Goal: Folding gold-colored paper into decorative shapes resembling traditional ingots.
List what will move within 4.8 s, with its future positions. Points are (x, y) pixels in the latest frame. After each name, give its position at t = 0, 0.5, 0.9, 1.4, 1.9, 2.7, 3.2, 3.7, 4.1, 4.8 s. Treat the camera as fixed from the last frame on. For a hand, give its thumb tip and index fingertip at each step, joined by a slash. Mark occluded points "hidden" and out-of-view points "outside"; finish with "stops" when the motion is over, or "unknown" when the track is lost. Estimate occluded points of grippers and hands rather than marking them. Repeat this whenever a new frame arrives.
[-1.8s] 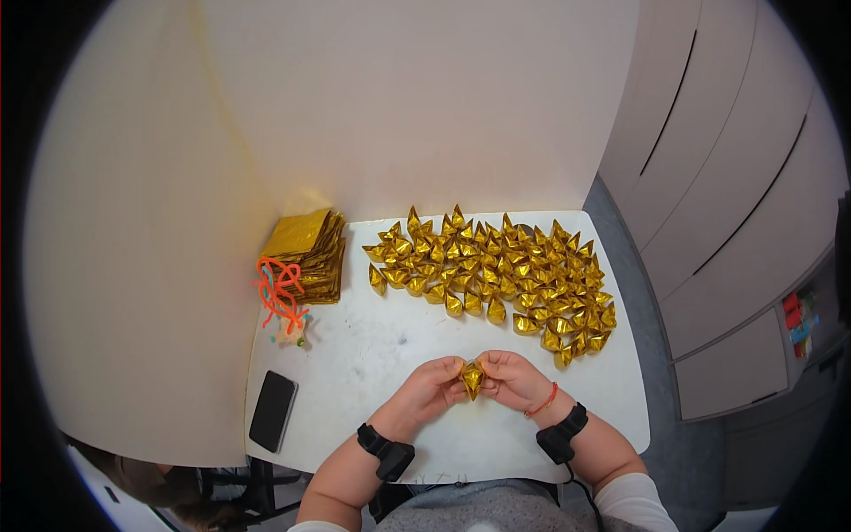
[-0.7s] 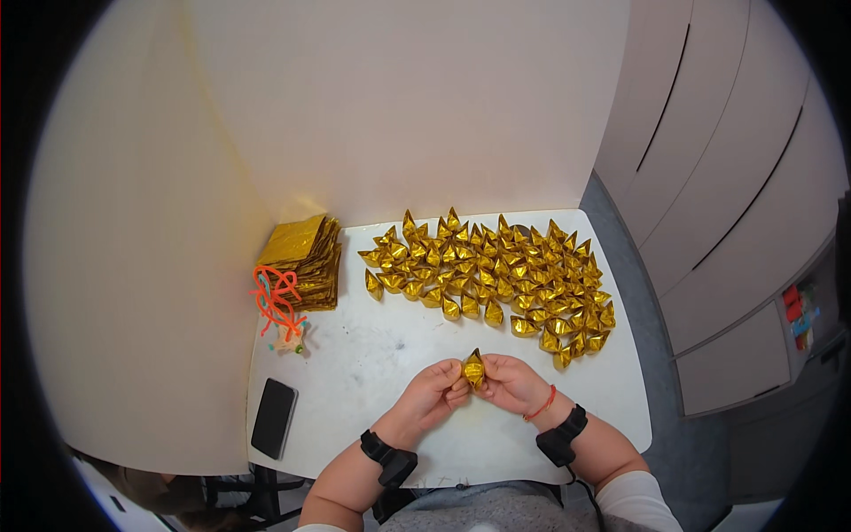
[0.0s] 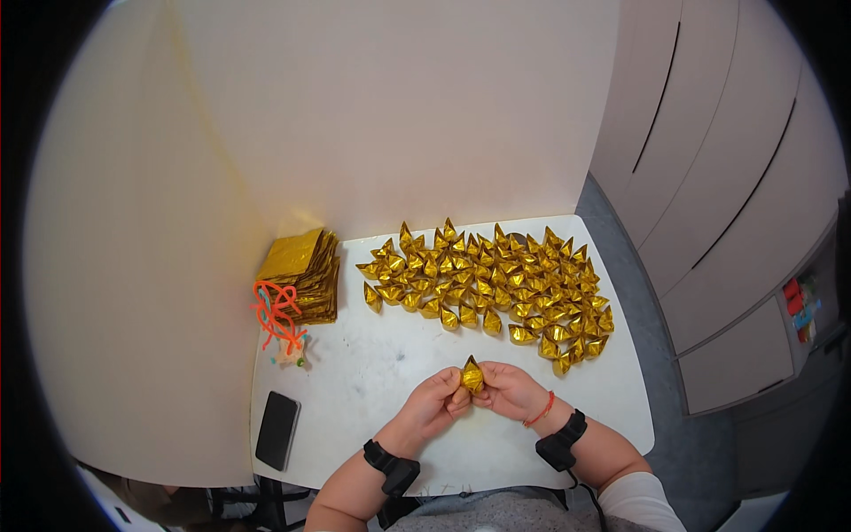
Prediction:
folded gold paper ingot: (472, 376) (464, 361) (480, 350) (488, 339) stops
gold foil paper sheet: (291, 253) (291, 253) (291, 253) (291, 253) (294, 249) (305, 222) (409, 319) (440, 375) (452, 381) (456, 387)
left hand: (455, 370)/(462, 384) (446, 362)/(455, 371) (446, 359)/(455, 355) (350, 292)/(350, 296) (313, 260)/(297, 257) (289, 247)/(288, 248) (359, 326)/(360, 336) (401, 388)/(397, 386) (445, 403)/(444, 379) (435, 391)/(425, 364)
right hand: (482, 365)/(471, 377) (478, 377)/(478, 360) (485, 367)/(491, 362) (492, 353)/(497, 336) (489, 363)/(495, 342) (491, 358)/(494, 340) (483, 377)/(491, 348) (477, 399)/(468, 394) (479, 394)/(478, 388) (483, 387)/(486, 369)

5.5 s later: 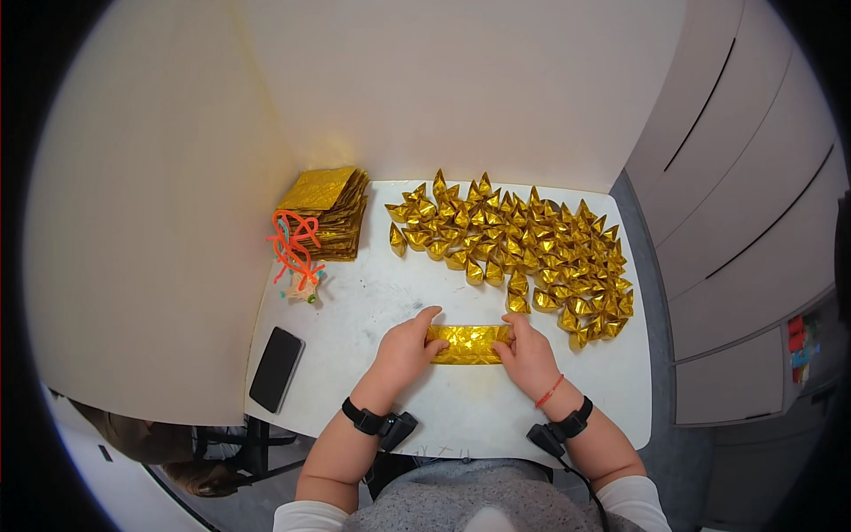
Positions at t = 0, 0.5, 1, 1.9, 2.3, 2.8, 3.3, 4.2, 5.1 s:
left hand: (444, 345)/(437, 310) (445, 342)/(436, 311) (466, 358)/(476, 336) (452, 353)/(456, 313) (424, 350)/(424, 312) (448, 357)/(465, 338) (454, 353)/(466, 340) (470, 352)/(464, 344) (467, 364)/(466, 349)
right hand: (497, 345)/(506, 319) (499, 341)/(506, 320) (498, 346)/(498, 329) (492, 391)/(497, 341) (498, 369)/(494, 341) (486, 377)/(478, 351) (497, 382)/(485, 362) (505, 370)/(498, 363) (498, 362)/(491, 353)

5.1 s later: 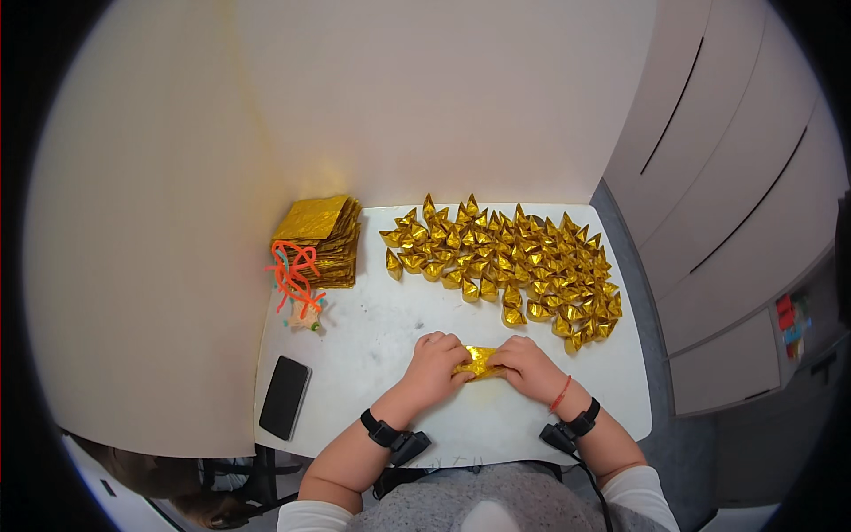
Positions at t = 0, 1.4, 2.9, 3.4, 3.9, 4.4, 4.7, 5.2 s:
left hand: (469, 377)/(467, 363) (464, 386)/(477, 365) (486, 374)/(471, 361) (481, 378)/(471, 357) (475, 386)/(472, 355) (473, 391)/(471, 354) stops
right hand: (499, 373)/(492, 365) (480, 368)/(491, 352) (490, 363)/(502, 355) (485, 364)/(502, 355) (497, 359)/(509, 355) (499, 357)/(509, 352) (476, 375)/(493, 358) (501, 359)/(505, 354)

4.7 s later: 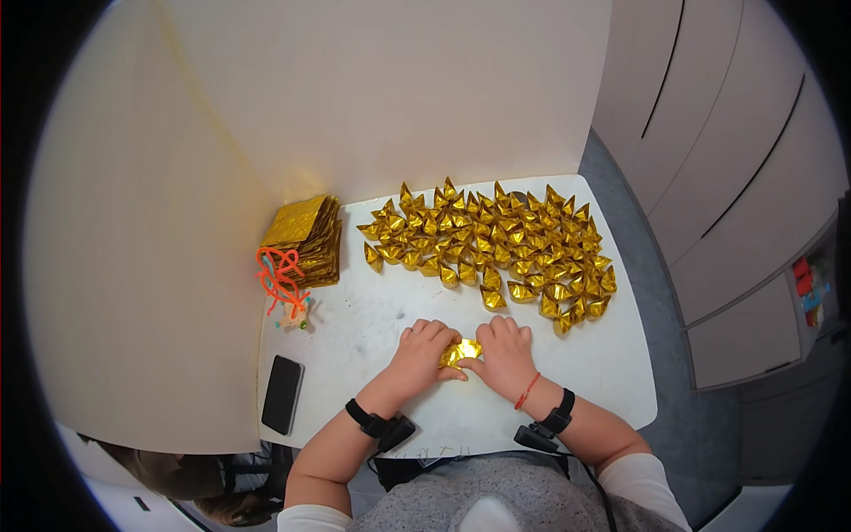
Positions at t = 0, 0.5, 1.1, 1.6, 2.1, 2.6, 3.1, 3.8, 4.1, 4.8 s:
gold foil paper sheet: (461, 352) (460, 355) (448, 336) (452, 346) (464, 358) (464, 361) (467, 365) (469, 362) (471, 361) (464, 361)
left hand: (463, 379)/(459, 340) (463, 384)/(457, 340) (433, 364)/(442, 334) (441, 360)/(433, 330) (449, 358)/(459, 340) (453, 358)/(459, 340) (456, 361)/(457, 342) (457, 369)/(458, 352) (460, 369)/(464, 353) (452, 355)/(464, 323)
right hand: (465, 362)/(481, 344) (491, 344)/(494, 339) (478, 373)/(470, 371) (452, 396)/(438, 389) (480, 354)/(483, 337) (481, 359)/(481, 347) (481, 358)/(475, 346) (499, 360)/(479, 358) (496, 366)/(482, 365) (488, 374)/(484, 370)

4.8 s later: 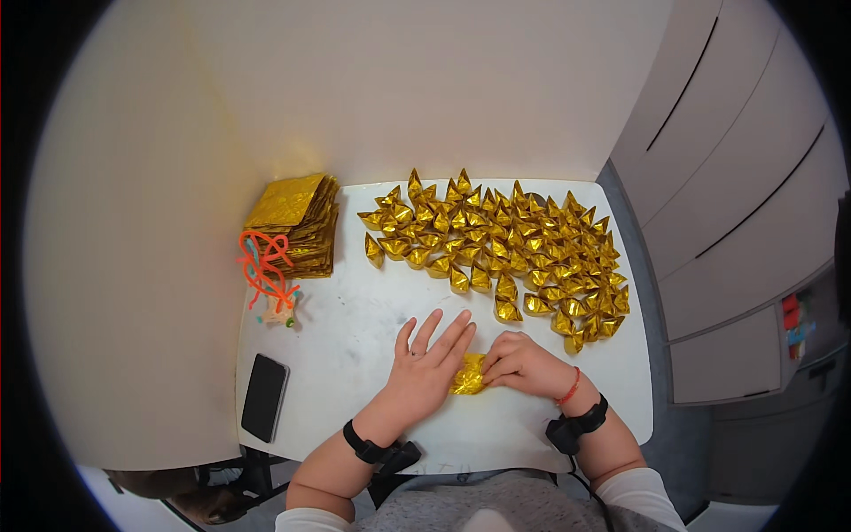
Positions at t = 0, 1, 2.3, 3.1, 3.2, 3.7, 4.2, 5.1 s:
left hand: (456, 366)/(473, 334) (458, 383)/(456, 380) (452, 388)/(466, 379) (452, 388)/(464, 379) (451, 387)/(463, 380) (465, 380)/(462, 375) (475, 380)/(463, 364) (452, 381)/(449, 354)
right hand: (491, 388)/(488, 383) (489, 384)/(487, 379) (474, 364)/(480, 349) (486, 362)/(496, 348) (490, 358)/(503, 348) (479, 365)/(484, 362) stops

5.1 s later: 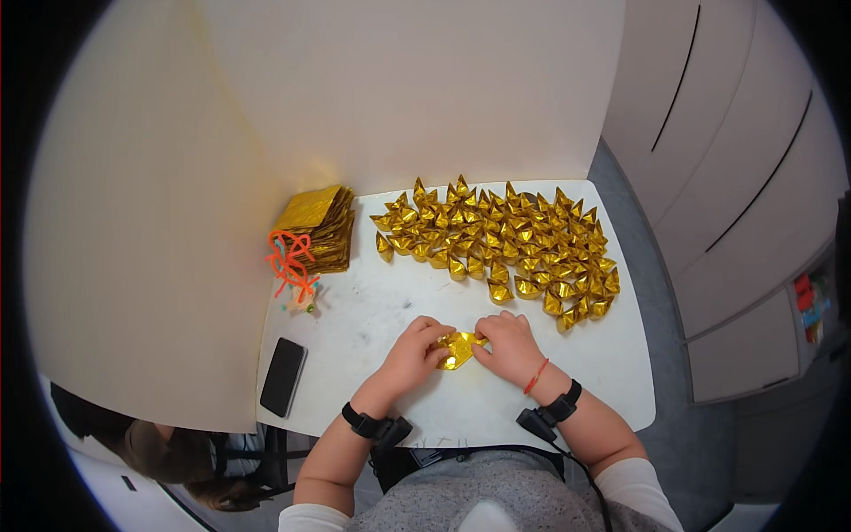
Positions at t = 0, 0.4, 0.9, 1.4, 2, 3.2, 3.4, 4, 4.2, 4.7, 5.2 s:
gold foil paper sheet: (459, 350) (456, 350) (461, 346) (459, 349) (464, 348) (465, 351) (466, 352) (468, 359) (474, 367) (471, 360) (475, 372)
left hand: (455, 364)/(452, 339) (441, 355)/(437, 341) (450, 359)/(455, 353) (454, 370)/(461, 358) (457, 346)/(457, 341) (457, 349)/(456, 343) (457, 350)/(456, 343) (462, 354)/(458, 351) (464, 359)/(462, 356) (464, 354)/(464, 351) (466, 363)/(467, 361)
right hand: (475, 347)/(482, 340) (473, 353)/(480, 336) (481, 345)/(479, 347) (472, 373)/(477, 364) (472, 347)/(479, 347) (471, 350)/(477, 344) (473, 352)/(477, 345) (475, 353)/(479, 351) (474, 361)/(481, 360) (478, 354)/(481, 354) (483, 364)/(486, 365)

